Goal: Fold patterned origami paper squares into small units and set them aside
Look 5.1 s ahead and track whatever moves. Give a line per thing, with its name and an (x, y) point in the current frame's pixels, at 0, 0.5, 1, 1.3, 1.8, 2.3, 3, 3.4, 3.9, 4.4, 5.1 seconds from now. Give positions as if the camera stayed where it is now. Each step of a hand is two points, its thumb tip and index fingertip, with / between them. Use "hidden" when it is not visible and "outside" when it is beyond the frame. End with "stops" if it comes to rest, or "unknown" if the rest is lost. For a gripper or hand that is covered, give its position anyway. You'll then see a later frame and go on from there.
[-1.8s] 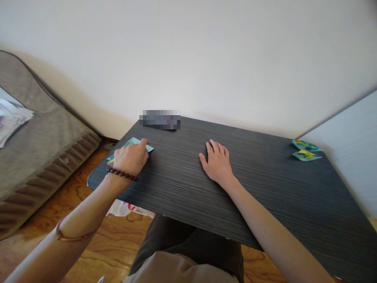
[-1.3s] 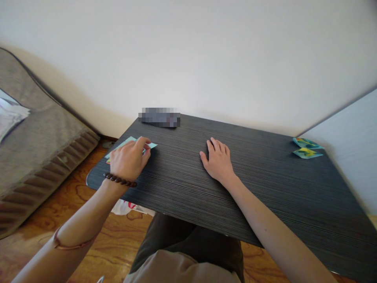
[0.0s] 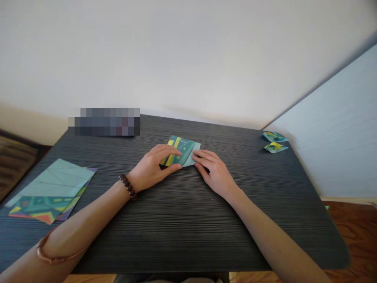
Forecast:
teal and yellow patterned origami sheet: (183, 152) (180, 150) (181, 148) (178, 156) (174, 163) (177, 160) (181, 155) stops
left hand: (180, 166)/(181, 156) (173, 171)/(177, 151) (167, 161)/(174, 154) (169, 164)/(174, 157) (170, 168)/(174, 161) (172, 171)/(175, 163) (177, 166)/(179, 160) (177, 165)/(175, 163) (175, 162)/(175, 162) (176, 164)/(177, 160) (176, 163)/(175, 166)
right hand: (197, 164)/(190, 158) (196, 164)/(188, 161) (202, 161)/(195, 157) (201, 163)/(194, 156) (198, 167)/(192, 159) (197, 169)/(192, 165) (199, 164)/(200, 170) (199, 164)/(197, 166) (201, 163)/(200, 168) (201, 161)/(203, 169) (202, 161)/(203, 166)

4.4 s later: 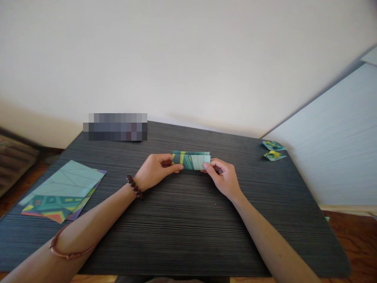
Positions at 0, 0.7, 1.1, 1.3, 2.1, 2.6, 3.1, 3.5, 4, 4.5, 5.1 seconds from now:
teal and yellow patterned origami sheet: (191, 160) (193, 160) (192, 162) (192, 163) (191, 163) (192, 162) (191, 164) (196, 183) (199, 210) (199, 209) (200, 202)
left hand: (183, 168)/(183, 165) (183, 166)/(181, 170) (181, 164)/(175, 159) (182, 164)/(180, 154) (181, 160)/(179, 163) (180, 160)/(178, 164) (181, 161)/(180, 162) (190, 174)/(188, 178) (193, 193)/(188, 198) (193, 191)/(188, 197) (194, 184)/(194, 187)
right hand: (206, 166)/(207, 174) (207, 166)/(207, 171) (205, 167)/(208, 169) (206, 166)/(211, 165) (207, 165)/(205, 162) (206, 164)/(204, 163) (205, 167)/(204, 165) (202, 173)/(199, 171) (195, 188)/(194, 190) (195, 188)/(195, 190) (198, 181)/(199, 184)

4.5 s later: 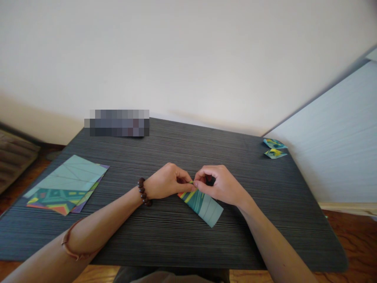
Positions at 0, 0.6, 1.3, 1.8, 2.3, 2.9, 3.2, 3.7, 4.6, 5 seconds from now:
teal and yellow patterned origami sheet: (201, 204) (201, 197) (201, 199) (201, 198) (198, 202) (198, 205) (196, 210) (196, 211) (200, 198) (210, 177)
left hand: (195, 187)/(189, 192) (196, 180)/(195, 183) (195, 177)/(191, 187) (195, 173)/(191, 179) (194, 174)/(186, 184) (195, 176)/(190, 183) (196, 180)/(189, 188) (195, 180)/(186, 189) (194, 189)/(182, 197) (192, 190)/(180, 200)
right hand: (197, 184)/(197, 186) (200, 177)/(200, 180) (199, 175)/(199, 178) (202, 172)/(203, 176) (201, 175)/(203, 179) (200, 177)/(200, 181) (199, 180)/(199, 185) (199, 179)/(200, 185) (207, 168)/(206, 175) (221, 155)/(218, 162)

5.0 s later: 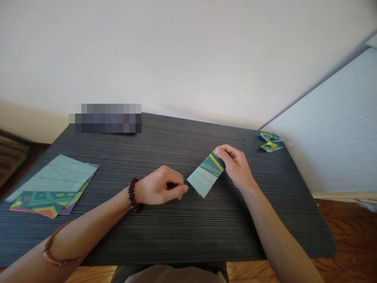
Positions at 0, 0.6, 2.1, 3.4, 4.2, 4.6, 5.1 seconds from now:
teal and yellow patterned origami sheet: (207, 173) (191, 164) (195, 179) (190, 182) (188, 178) (188, 176) (184, 172)
left hand: (188, 187)/(176, 198) (182, 161)/(183, 163) (175, 162)/(181, 164) (185, 173)/(186, 175) (176, 168)/(176, 172) (182, 171)/(189, 165) (179, 166)/(187, 164)
right hand: (217, 150)/(215, 157) (206, 155)/(207, 163) (199, 171)/(199, 176) (196, 173)/(195, 177) (201, 170)/(201, 175) (200, 169)/(201, 173) (197, 168)/(197, 163)

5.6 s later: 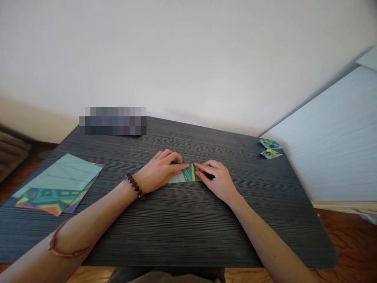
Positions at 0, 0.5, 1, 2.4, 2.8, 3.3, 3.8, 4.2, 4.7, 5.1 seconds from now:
right hand: (198, 173)/(194, 166) (199, 174)/(190, 167) (198, 177)/(187, 171) (198, 179)/(188, 172) (198, 179)/(187, 172) (198, 179)/(188, 173) (198, 182)/(189, 173) (204, 188)/(193, 177) (198, 172)/(190, 170) (199, 174)/(192, 171)

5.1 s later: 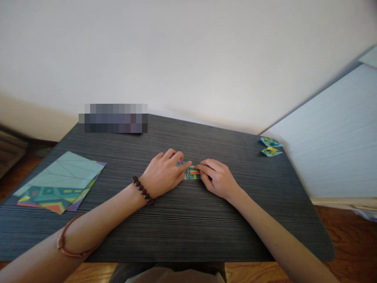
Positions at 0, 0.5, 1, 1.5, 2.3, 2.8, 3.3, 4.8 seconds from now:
teal and yellow patterned origami sheet: (190, 173) (190, 172) (190, 173) (189, 174) (186, 176) (195, 166) (196, 161) (194, 159)
left hand: (184, 170)/(192, 164) (185, 171)/(192, 165) (191, 169)/(190, 164) (191, 169)/(189, 165) (188, 164)/(182, 168) (187, 171)/(189, 165) (189, 173)/(192, 166) (192, 172)/(196, 168)
right hand: (202, 172)/(195, 170) (210, 181)/(203, 177) (205, 176)/(197, 170) (202, 173)/(194, 167) (202, 179)/(198, 169) (198, 178)/(198, 160) (200, 176)/(197, 174) (204, 169)/(202, 169)

